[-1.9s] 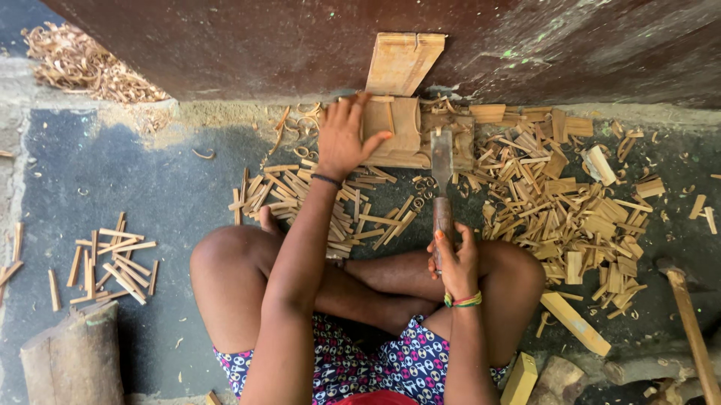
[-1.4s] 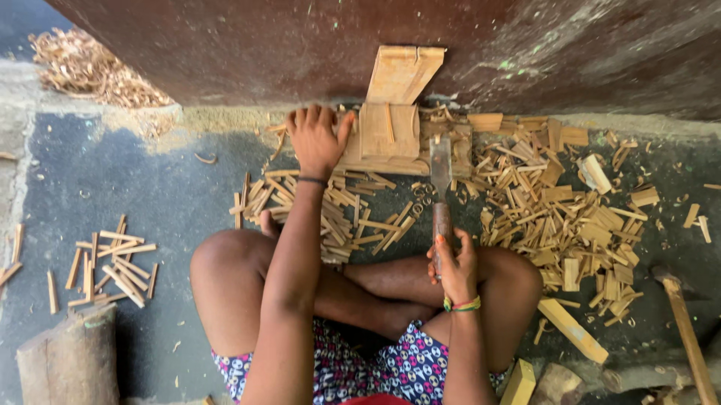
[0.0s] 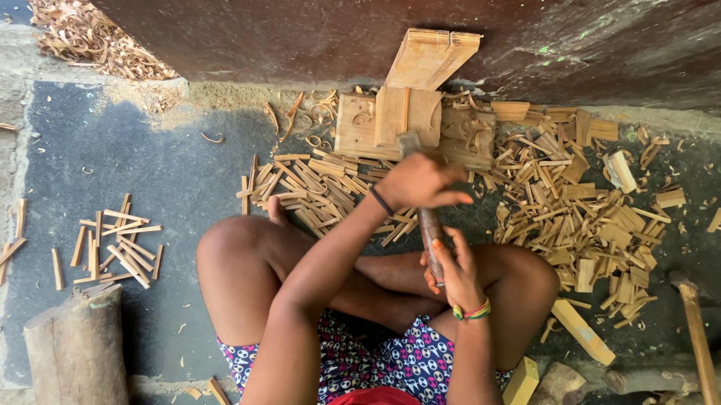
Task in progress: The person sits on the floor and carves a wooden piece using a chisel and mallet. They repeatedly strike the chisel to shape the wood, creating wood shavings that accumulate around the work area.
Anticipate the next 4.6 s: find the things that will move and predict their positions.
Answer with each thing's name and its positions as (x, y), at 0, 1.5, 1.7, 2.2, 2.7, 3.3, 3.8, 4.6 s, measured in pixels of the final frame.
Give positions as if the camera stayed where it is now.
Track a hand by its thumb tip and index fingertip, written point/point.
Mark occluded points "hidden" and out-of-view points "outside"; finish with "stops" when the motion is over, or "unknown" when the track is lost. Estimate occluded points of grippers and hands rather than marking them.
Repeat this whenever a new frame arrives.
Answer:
wide chisel with wooden handle: (427, 211) (424, 208) (421, 207) (414, 199) (412, 184) (414, 159) (419, 171) (470, 200)
left hand: (465, 201)/(456, 179) (465, 195)/(443, 191) (464, 194)/(445, 190) (458, 184)/(440, 181) (456, 170)/(443, 165) (460, 145)/(456, 141) (434, 159)/(418, 154) (402, 137)/(394, 118)
right hand: (436, 242)/(433, 231) (435, 239)/(430, 234) (429, 238)/(426, 235) (417, 229)/(417, 229) (413, 211)/(415, 211) (412, 181)/(415, 188) (431, 184)/(423, 187) (469, 234)/(466, 234)

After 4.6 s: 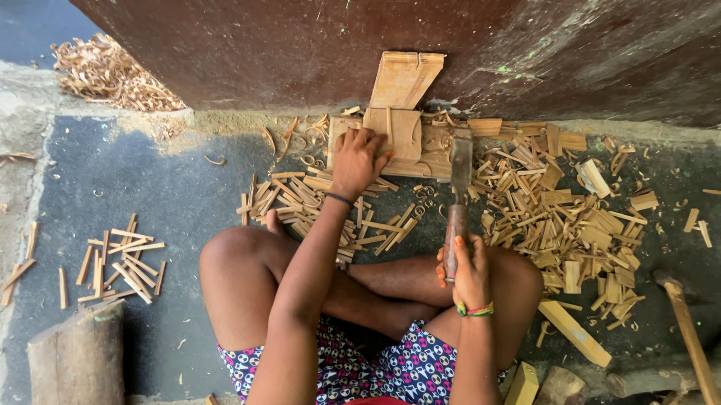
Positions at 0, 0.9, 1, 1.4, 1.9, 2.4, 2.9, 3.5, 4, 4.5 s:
wide chisel with wooden handle: (458, 207) (419, 218) (420, 218) (414, 214) (407, 204) (401, 178) (425, 169) (510, 226) (495, 221) (504, 221)
thin wooden stick: (389, 125) (392, 122) (392, 122) (392, 122) (392, 122) (392, 122) (392, 122) (354, 120) hidden hidden
left hand: (392, 153)/(384, 136) (452, 202)/(436, 198) (450, 202)/(433, 198) (445, 191)/(433, 192) (440, 186)/(423, 186) (437, 157)/(423, 158) (425, 153)/(415, 139) (374, 138)/(362, 136) (130, 253)/(90, 259) (253, 213)/(245, 208)
right hand: (460, 238)/(457, 239) (431, 246)/(428, 247) (429, 245)/(426, 246) (422, 241)/(422, 246) (411, 231)/(413, 237) (402, 202)/(406, 208) (433, 197)/(428, 200) (501, 258)/(494, 260) (488, 253)/(487, 253) (494, 253)/(494, 254)

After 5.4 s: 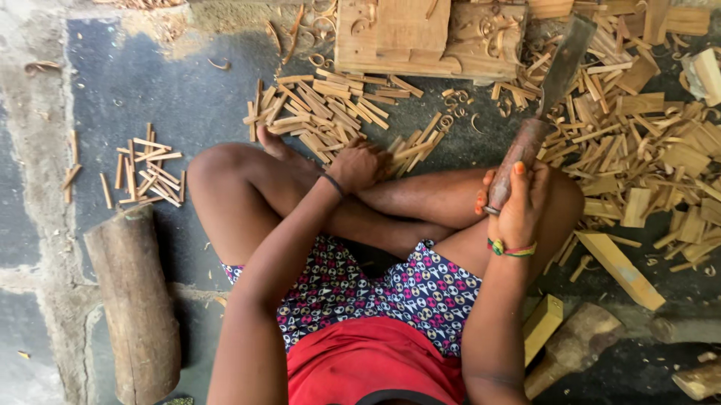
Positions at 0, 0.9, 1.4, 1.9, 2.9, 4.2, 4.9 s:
wide chisel with wooden handle: (539, 119) (526, 125) (524, 128) (532, 123) (505, 127) (500, 123) (440, 138)
left hand: (385, 169)/(388, 154) (356, 133)/(353, 116) (372, 121)/(361, 115) (370, 52)/(361, 54) (384, 126)/(372, 115) (400, 17)/(376, 34) (459, 108)/(455, 89)
right hand: (524, 163)/(519, 164) (507, 167)/(509, 164) (506, 170)/(504, 168) (511, 165)/(513, 165) (487, 171)/(494, 166) (482, 168)/(493, 165) (437, 176)/(441, 174)

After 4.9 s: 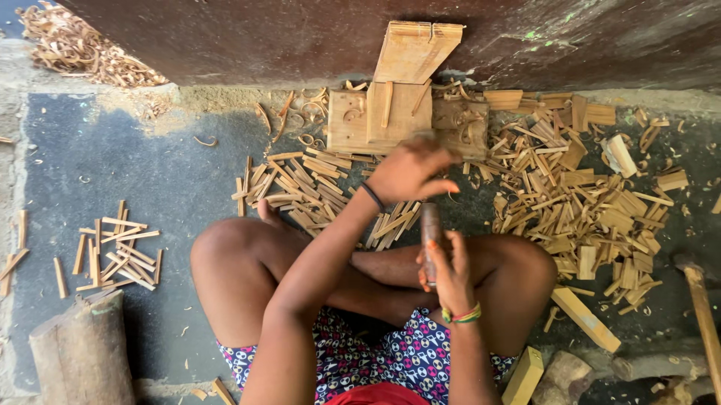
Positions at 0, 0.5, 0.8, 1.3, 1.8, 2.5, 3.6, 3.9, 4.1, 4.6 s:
wide chisel with wooden handle: (429, 207) (409, 203) (406, 203) (407, 201) (429, 204) (440, 202) (441, 202) (424, 209) (425, 207) (419, 198)
left hand: (456, 189)/(446, 168) (453, 183)/(429, 178) (450, 180)/(427, 177) (450, 180)/(428, 175) (415, 145)/(408, 131) (399, 125)/(395, 102) (415, 155)/(398, 92) (463, 198)/(449, 184) (460, 189)/(441, 185) (457, 170)/(442, 171)
right hand: (431, 243)/(432, 238) (414, 240)/(414, 237) (413, 238)/(412, 235) (413, 237)/(413, 234) (429, 241)/(431, 235) (437, 238)/(438, 234) (439, 239)/(441, 236) (432, 243)/(430, 239) (433, 242)/(431, 239) (427, 234)/(428, 235)

